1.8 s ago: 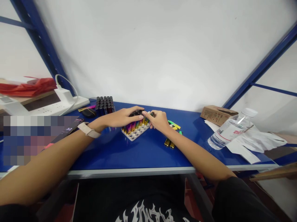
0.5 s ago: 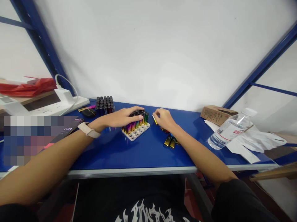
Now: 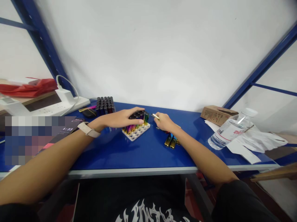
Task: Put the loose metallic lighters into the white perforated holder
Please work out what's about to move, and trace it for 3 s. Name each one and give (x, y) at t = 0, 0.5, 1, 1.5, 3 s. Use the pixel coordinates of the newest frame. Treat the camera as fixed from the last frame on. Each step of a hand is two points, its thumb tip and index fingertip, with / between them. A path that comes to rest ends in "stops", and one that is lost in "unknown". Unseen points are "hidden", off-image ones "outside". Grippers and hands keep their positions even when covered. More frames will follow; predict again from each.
gold metallic lighter: (156, 117) (153, 126) (155, 121) (161, 113) (157, 112)
left hand: (145, 121)/(144, 109) (143, 118)/(143, 108) (142, 110)/(139, 105) (143, 110)/(144, 106) (143, 110)/(143, 106)
right hand: (155, 119)/(155, 120) (151, 132)/(157, 132) (149, 122)/(152, 126) (157, 104)/(158, 117) (151, 111)/(153, 114)

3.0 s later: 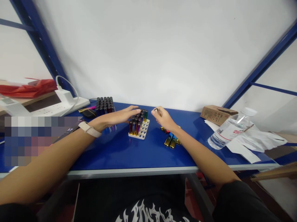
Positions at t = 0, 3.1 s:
right hand: (151, 111)/(153, 114) (152, 108)/(158, 122)

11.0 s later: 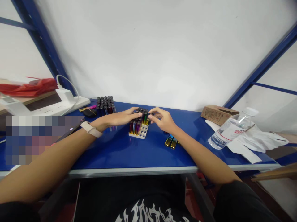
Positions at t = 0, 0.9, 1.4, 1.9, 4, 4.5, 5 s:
red metallic lighter: hidden hidden hidden (167, 131) (155, 117) (155, 119) (148, 121)
right hand: (148, 116)/(148, 114) (151, 117)/(146, 116) (151, 117)/(148, 112) (167, 137)/(168, 131) (153, 108)/(154, 121) (144, 119)/(154, 124) (143, 122)/(148, 122)

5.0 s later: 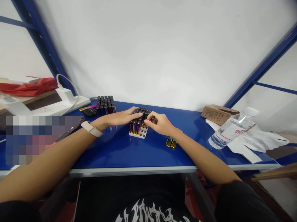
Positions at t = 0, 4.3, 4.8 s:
right hand: (144, 121)/(148, 122) (187, 190)/(176, 188) (174, 191)/(170, 193)

